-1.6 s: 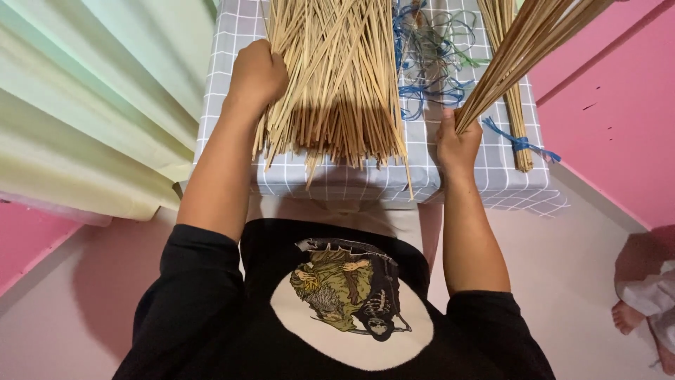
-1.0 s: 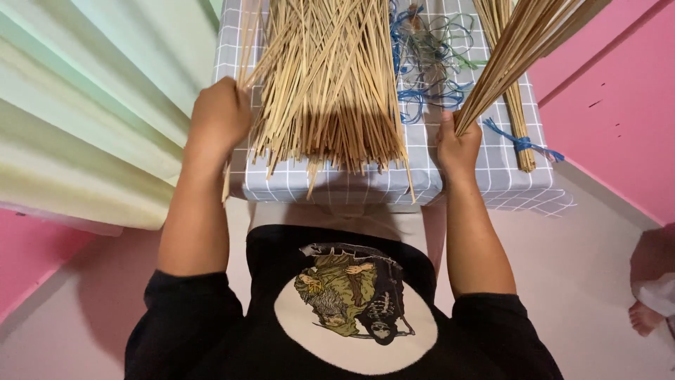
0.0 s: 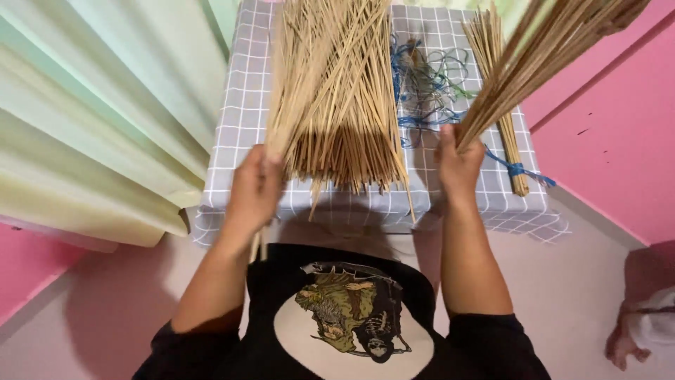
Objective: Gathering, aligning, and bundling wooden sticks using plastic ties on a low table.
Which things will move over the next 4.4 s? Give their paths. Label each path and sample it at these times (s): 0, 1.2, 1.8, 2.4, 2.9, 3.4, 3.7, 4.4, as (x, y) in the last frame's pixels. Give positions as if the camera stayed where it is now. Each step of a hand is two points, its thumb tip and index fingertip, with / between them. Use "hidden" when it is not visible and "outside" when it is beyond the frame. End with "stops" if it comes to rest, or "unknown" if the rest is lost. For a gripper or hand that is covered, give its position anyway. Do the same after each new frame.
large bundle of wooden sticks: (522, 69) (520, 78) (514, 88) (514, 89) (485, 74) (469, 84) (480, 89) (469, 90)
small handful of wooden sticks: (290, 100) (391, 101) (392, 108) (395, 112) (396, 105) (392, 111) (391, 122) (384, 128)
left hand: (278, 157)/(285, 159) (361, 173)/(364, 191) (352, 172)/(360, 179) (367, 181)/(371, 184) (363, 181)/(370, 179) (359, 176)/(366, 179) (360, 177)/(371, 179) (365, 188)/(374, 168)
right hand: (444, 127)/(438, 135) (396, 124)/(394, 121) (399, 119)/(394, 117) (394, 126)/(405, 121) (396, 126)/(399, 139) (383, 133)/(379, 127) (387, 137)/(381, 150) (374, 147)/(373, 145)

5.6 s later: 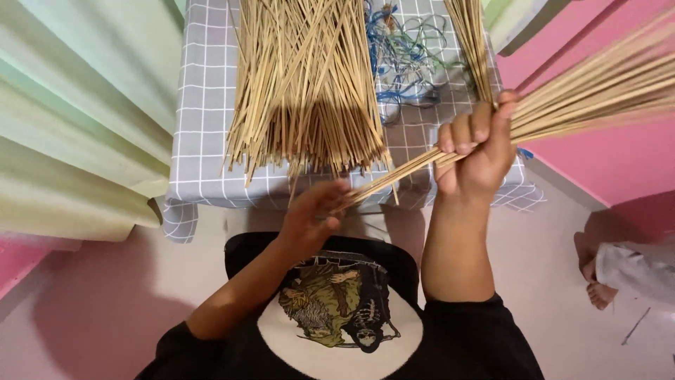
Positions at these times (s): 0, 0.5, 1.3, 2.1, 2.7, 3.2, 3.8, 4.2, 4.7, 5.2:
large bundle of wooden sticks: (527, 118) (514, 145) (495, 77) (170, 88) (214, 88) (161, 139) (398, 89) (469, 104) (459, 107) (444, 101)
left hand: (348, 223)/(351, 183) (380, 207)/(377, 193) (361, 198)/(355, 169) (267, 133)/(290, 154) (306, 127)/(308, 147) (288, 151)/(305, 182) (391, 201)/(368, 219) (295, 198)/(268, 206) (300, 211)/(297, 214) (326, 197)/(323, 207)
right hand: (518, 110)/(509, 95) (440, 165)/(422, 167) (427, 124)/(429, 134) (330, 197)/(322, 171) (322, 189)/(325, 165) (390, 169)/(367, 164) (340, 235)/(360, 238) (411, 179)/(408, 203) (404, 179)/(404, 205) (385, 162)/(369, 163)

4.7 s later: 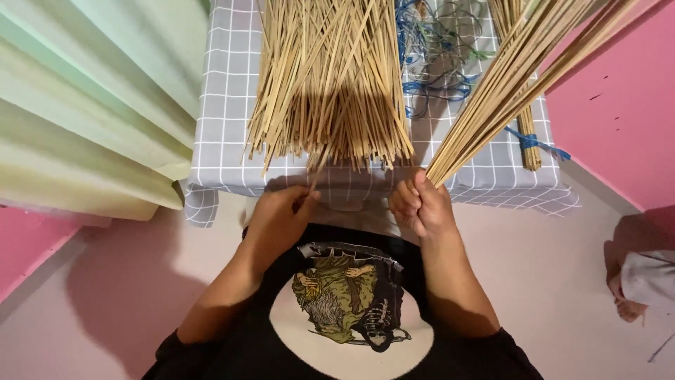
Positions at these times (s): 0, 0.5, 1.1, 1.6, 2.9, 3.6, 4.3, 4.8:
large bundle of wooden sticks: (494, 97) (477, 90) (550, 74) (520, 51) (515, 78) (460, 77) (418, 66) (408, 66)
left hand: (317, 197)/(314, 201) (344, 185)/(341, 195) (318, 125)/(312, 120) (294, 103)/(291, 104) (393, 172)/(408, 175) (384, 155)/(394, 138) (378, 160)/(374, 137) (375, 157)/(366, 133)
right hand: (427, 171)/(425, 198) (408, 153)/(391, 152) (468, 114)/(463, 110) (447, 114)/(447, 116) (397, 170)/(395, 181) (350, 193)/(359, 192) (357, 193)/(367, 177) (346, 185)/(363, 181)

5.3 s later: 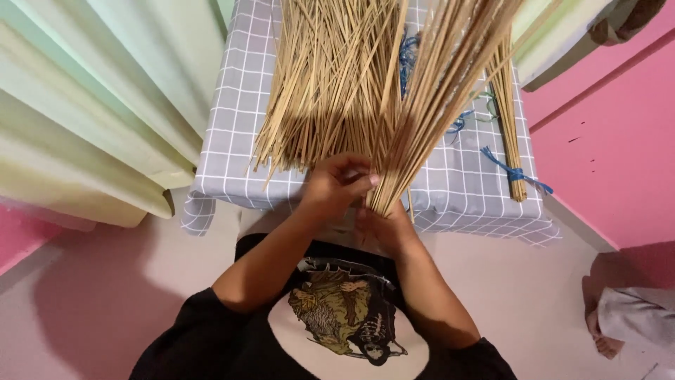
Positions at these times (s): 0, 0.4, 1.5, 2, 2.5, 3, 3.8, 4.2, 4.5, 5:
large bundle of wooden sticks: (427, 106) (427, 115) (355, 84) (309, 93) (285, 85) (223, 98) (230, 101) (246, 88) (237, 92) (226, 96)
left hand: (380, 184)/(372, 170) (374, 173)/(363, 166) (395, 161)/(386, 138) (348, 124)/(355, 147) (333, 127)/(343, 152) (316, 141)/(322, 168) (328, 155)/(336, 184) (341, 145)/(334, 170) (335, 154)/(341, 190) (344, 165)/(339, 190)
right hand: (350, 213)/(360, 196) (355, 221)/(357, 212) (340, 206)/(342, 203) (343, 199)/(344, 163) (346, 210)/(343, 187) (398, 186)/(397, 174) (346, 222)/(375, 221) (342, 214)/(349, 210) (345, 228)/(347, 220) (342, 227)/(358, 232)

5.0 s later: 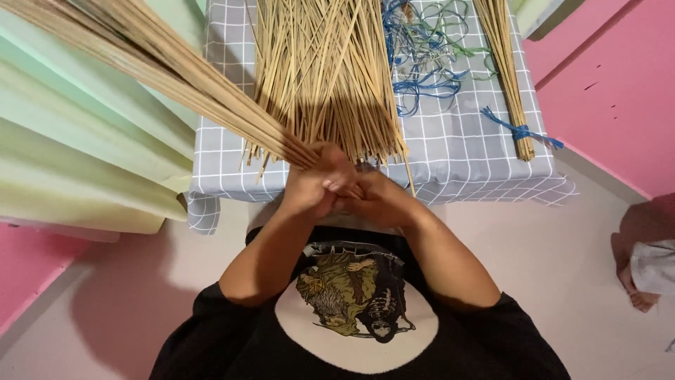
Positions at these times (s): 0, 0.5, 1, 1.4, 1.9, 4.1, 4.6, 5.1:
large bundle of wooden sticks: (200, 90) (187, 103) (199, 120) (204, 82) (207, 127) (227, 94) (228, 79) (239, 76)
green plastic tie: (462, 44) (462, 44) (462, 44) (462, 44) (462, 44) (478, 41) (498, 25) (527, 1)
left hand: (330, 149)/(329, 175) (312, 145)/(314, 184) (331, 155)/(323, 194) (310, 152)/(311, 189) (386, 205)/(395, 163) (328, 72)/(317, 85) (386, 48)/(324, 67) (397, 37)/(332, 53)
right hand: (337, 213)/(353, 216) (336, 224)/(338, 217) (343, 214)/(340, 202) (328, 213)/(324, 211) (373, 177)/(363, 166) outside unknown

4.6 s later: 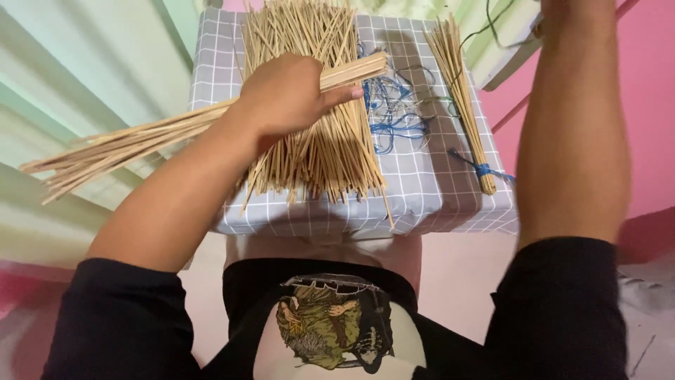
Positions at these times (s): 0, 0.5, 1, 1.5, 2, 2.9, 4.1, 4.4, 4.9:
large bundle of wooden sticks: (211, 119) (222, 116) (213, 118) (234, 127) (203, 119) (207, 125) (184, 136) (182, 121) (202, 133)
green plastic tie: (456, 70) (478, 53) (367, 87) (381, 98) (363, 98) (371, 116) (383, 146) (344, 101) (389, 135)
left hand: (360, 92)/(303, 107) (369, 84)/(311, 95) (375, 148)/(309, 133) (383, 131)/(327, 144) (357, 104)/(315, 111) (311, 109)/(374, 146) (389, 162)/(346, 145) (333, 114)/(284, 105) (363, 114)/(380, 116)

